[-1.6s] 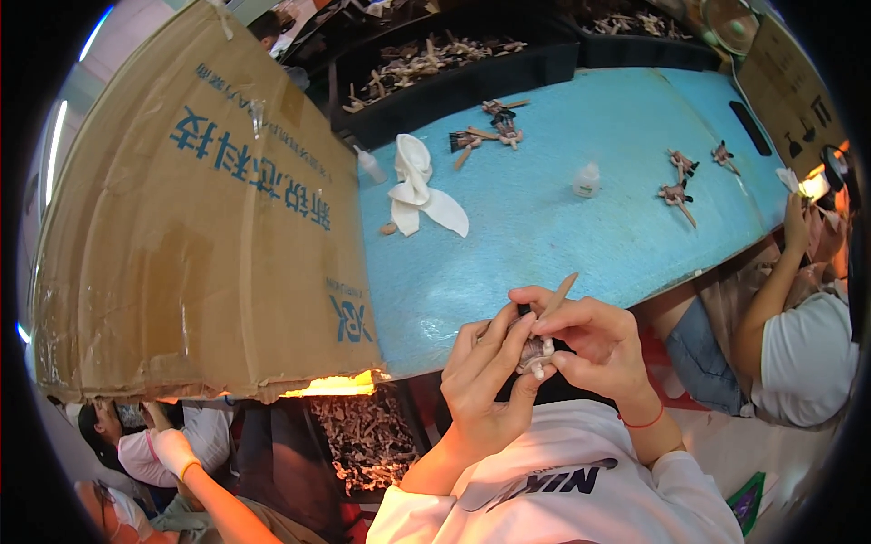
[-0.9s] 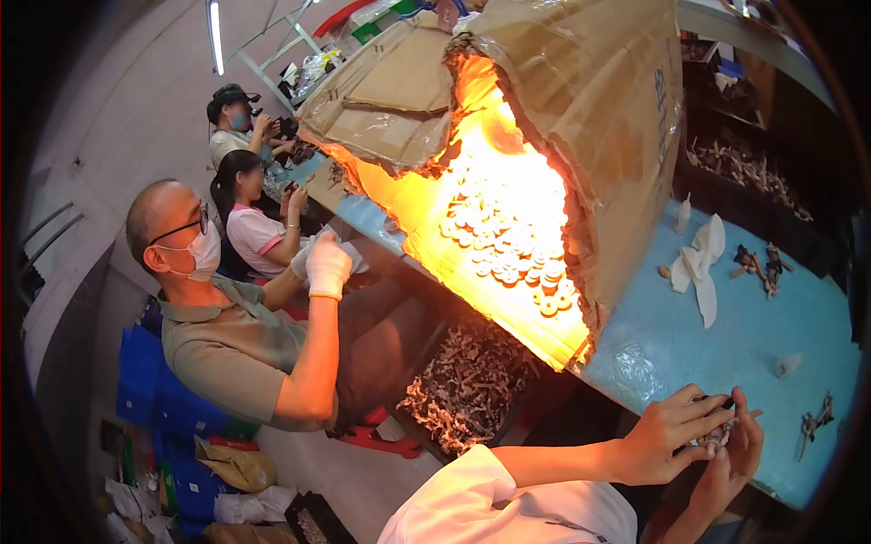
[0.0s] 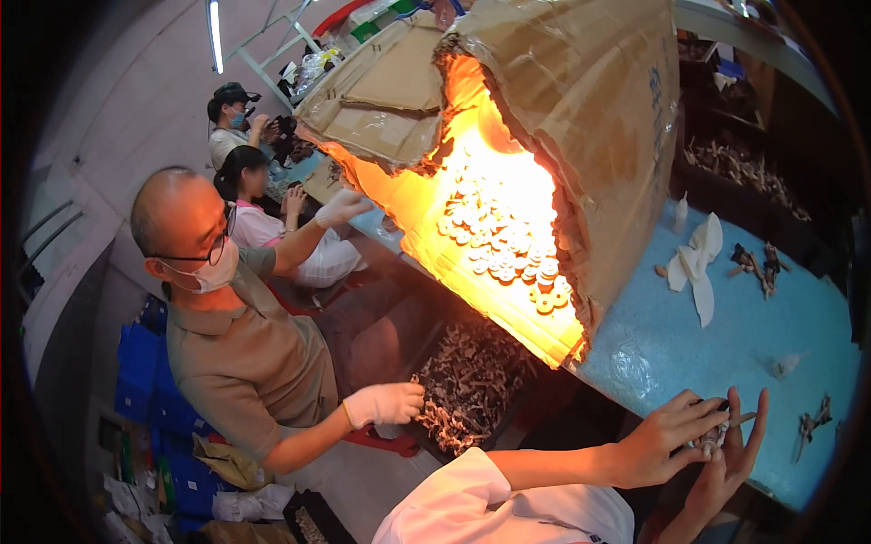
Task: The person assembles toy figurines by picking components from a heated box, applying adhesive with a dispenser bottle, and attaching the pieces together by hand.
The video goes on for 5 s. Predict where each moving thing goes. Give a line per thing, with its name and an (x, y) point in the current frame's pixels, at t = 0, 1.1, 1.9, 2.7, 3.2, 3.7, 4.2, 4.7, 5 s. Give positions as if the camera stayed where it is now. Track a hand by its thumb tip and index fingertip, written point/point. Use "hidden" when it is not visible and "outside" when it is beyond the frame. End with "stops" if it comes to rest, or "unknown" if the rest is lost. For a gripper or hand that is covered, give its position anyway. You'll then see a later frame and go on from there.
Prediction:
left hand: (700, 459)/(724, 411) (699, 458)/(727, 421) (695, 455)/(727, 423) (705, 443)/(726, 416) (695, 443)/(714, 418) (696, 451)/(722, 418) (697, 443)/(718, 406) (679, 387)/(719, 394) (680, 384)/(719, 395)
right hand: (718, 444)/(761, 391) (724, 458)/(757, 391) (711, 467)/(774, 398) (704, 455)/(764, 386) (698, 459)/(756, 391) (713, 461)/(771, 394) (709, 454)/(772, 393) (695, 462)/(747, 415) (696, 461)/(741, 419)

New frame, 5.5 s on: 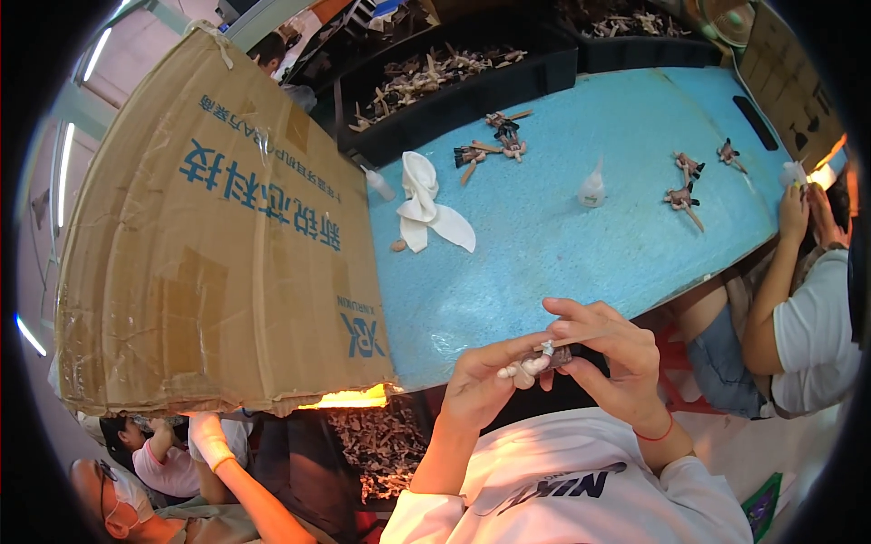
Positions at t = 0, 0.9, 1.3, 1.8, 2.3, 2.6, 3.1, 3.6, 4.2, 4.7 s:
toy figurine with sword: (536, 363) (487, 99) hidden hidden hidden hidden hidden hidden hidden hidden
small tan round piece: (399, 245) (399, 245) (399, 245) (399, 245) (420, 258) (460, 322) (413, 420) (356, 378) hidden hidden
left hand: (497, 381)/(543, 332) (454, 97)/(488, 92) (477, 144)/(489, 149) (431, 270)/(430, 263) (423, 266)/(426, 266) (457, 322)/(471, 321) (411, 427)/(418, 411) (363, 379)/(355, 371) (312, 337)/(311, 327) (338, 358)/(328, 356)
right hand: (566, 366)/(557, 326) (616, 337)/(615, 295) (623, 332)/(619, 291) (601, 302)/(590, 289) (587, 321)/(578, 310) (582, 324)/(573, 314) (570, 328)/(557, 321) (557, 340)/(540, 334) (532, 344)/(521, 337) (529, 343)/(516, 336)

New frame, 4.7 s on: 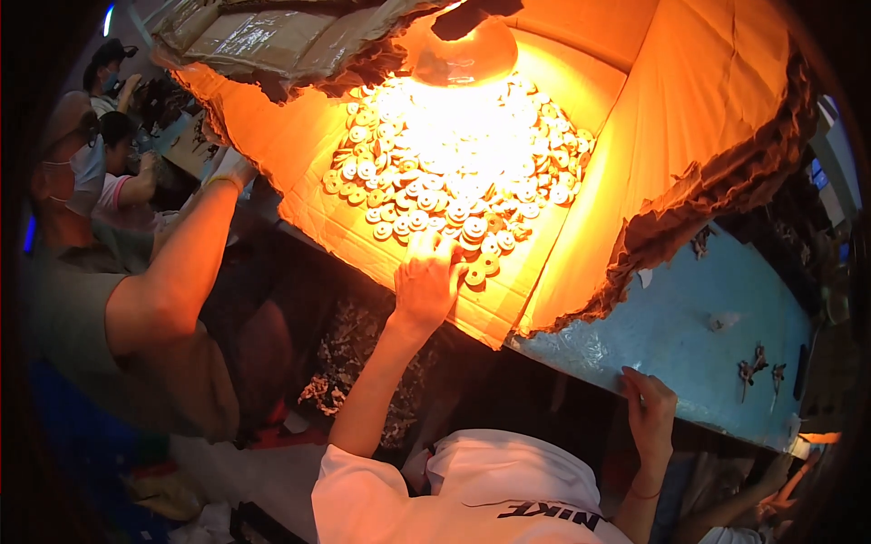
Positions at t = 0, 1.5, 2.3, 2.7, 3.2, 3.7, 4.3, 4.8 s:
left hand: (460, 265)/(453, 255) (511, 214)/(514, 206) (511, 167)/(509, 171) (532, 169)/(526, 177) (513, 171)/(512, 176) (515, 160)/(517, 161) (491, 369)/(507, 366) (615, 335)/(630, 331)
right hand: (632, 386)/(629, 374) (631, 384)/(628, 371) (627, 382)/(622, 371) (625, 381)/(621, 372) (625, 380)/(622, 371) (625, 383)/(622, 372) (641, 383)/(642, 372) (704, 385)/(704, 378)

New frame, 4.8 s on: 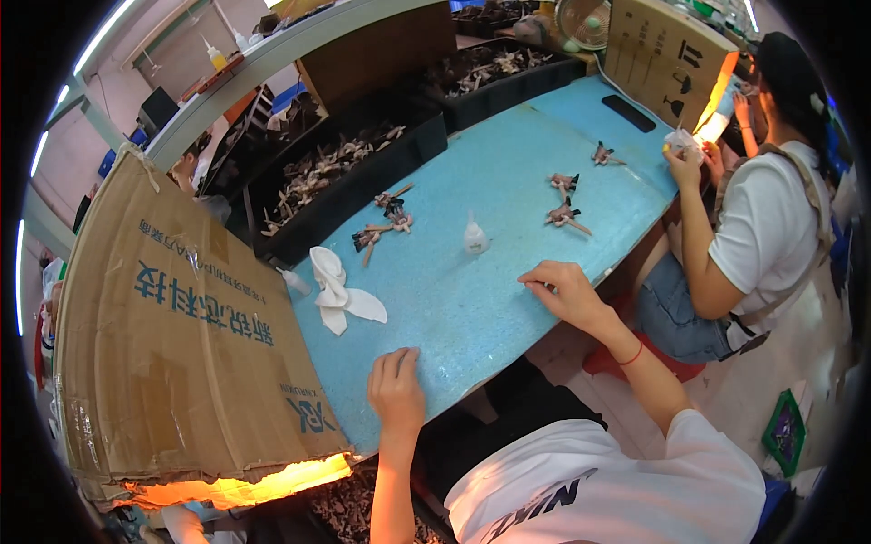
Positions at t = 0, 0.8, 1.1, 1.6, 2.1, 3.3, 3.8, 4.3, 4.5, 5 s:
toy figurine with sword: (400, 219) (428, 260) (439, 277) (467, 322) (423, 364) (437, 387) (438, 394) (440, 395) (438, 397) (441, 403)
toy figurine with sword: (367, 238) (367, 238) (416, 304) stops
toy figurine with sword: (389, 203) (391, 220) (414, 257) stops
translucent glue bottle: (475, 238) (475, 238) (475, 238) (475, 238) (475, 238) (556, 369) (531, 395) (529, 397) (531, 390) (533, 388)
left hand: (410, 367)/(414, 353) (440, 395)/(442, 381) (442, 395)/(444, 382) (454, 375)/(437, 358) (415, 373)/(417, 360) (450, 387)/(425, 385) (448, 398)/(426, 393) (452, 398)/(427, 395) (451, 397)/(423, 395) (458, 402)/(428, 400)
right hand: (530, 286)/(524, 282) (391, 257)/(392, 245) (440, 291)/(438, 281) (470, 292)/(471, 301) (494, 274)/(491, 274) (542, 393)/(553, 353) (516, 425)/(529, 383) (513, 425)/(525, 384) (515, 417)/(528, 380) (519, 412)/(532, 376)

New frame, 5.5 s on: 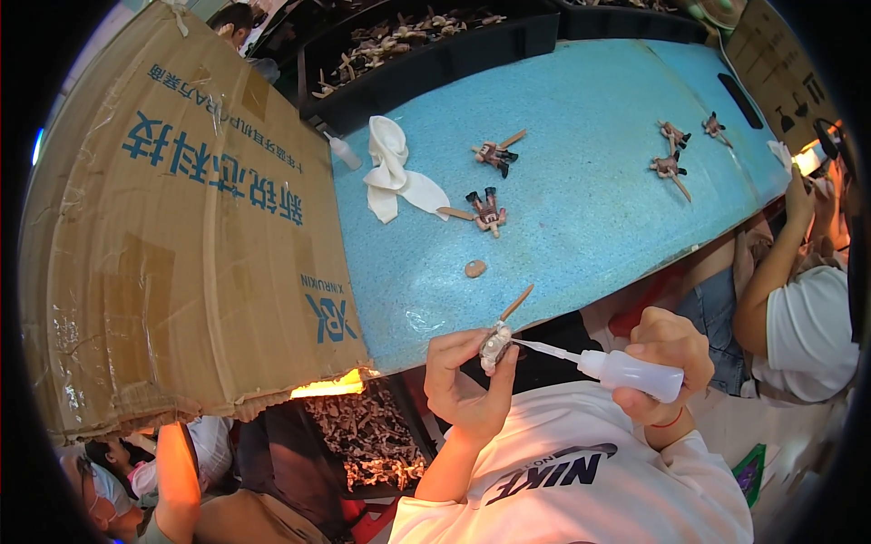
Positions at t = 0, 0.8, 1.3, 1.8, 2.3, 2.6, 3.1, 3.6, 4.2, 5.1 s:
toy figurine with sword: (494, 348) (497, 347) (492, 347) (474, 342) (404, 328) (411, 326) (436, 336) (456, 341) stops
translucent glue bottle: (631, 374) (619, 393) (625, 380) (656, 284) (563, 202) stops
small tan round piece: (475, 268) (475, 268) (475, 268) (475, 268) (475, 268) (475, 268) (486, 295) (501, 335) (475, 350) (476, 346)
left hand: (511, 350)/(480, 342) (511, 350)/(483, 343) (510, 352)/(482, 344) (489, 349)/(461, 337) (418, 331)/(396, 324) (426, 333)/(398, 320) (444, 342)/(420, 338) (457, 346)/(438, 342) (458, 350)/(442, 346) (453, 348)/(446, 343)
right hand: (597, 395)/(632, 355) (584, 418)/(614, 372) (592, 406)/(621, 363) (659, 303)/(637, 274) (560, 221)/(567, 196) (540, 261)/(544, 235) (498, 276)/(495, 266) (522, 328)/(503, 304) (490, 346)/(479, 334) (481, 349)/(485, 324)

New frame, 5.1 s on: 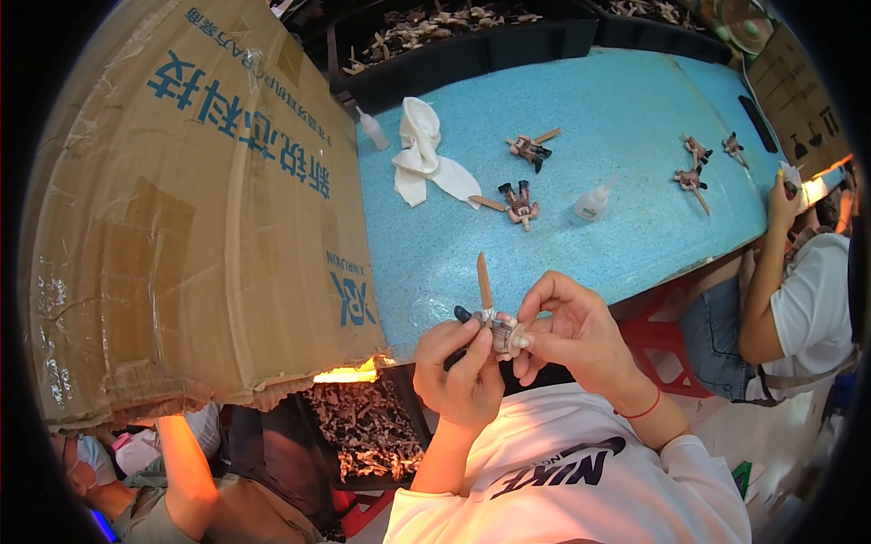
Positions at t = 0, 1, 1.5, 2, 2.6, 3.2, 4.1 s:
toy figurine with sword: (499, 333) (517, 331) (531, 342) (533, 334) (528, 325) (531, 324) (542, 331)
small tan round piece: (520, 337) (540, 347) hidden hidden hidden hidden hidden
left hand: (486, 339)/(485, 334) (520, 357)/(504, 324) (539, 365)/(523, 331) (538, 362)/(523, 324) (526, 348)/(510, 311) (472, 336)/(515, 304) (493, 334)/(530, 325)
right hand: (522, 340)/(525, 316) (546, 344)/(548, 328) (555, 356)/(551, 295) (557, 349)/(551, 284) (549, 344)/(541, 284) (559, 341)/(563, 277) (552, 342)/(557, 314)

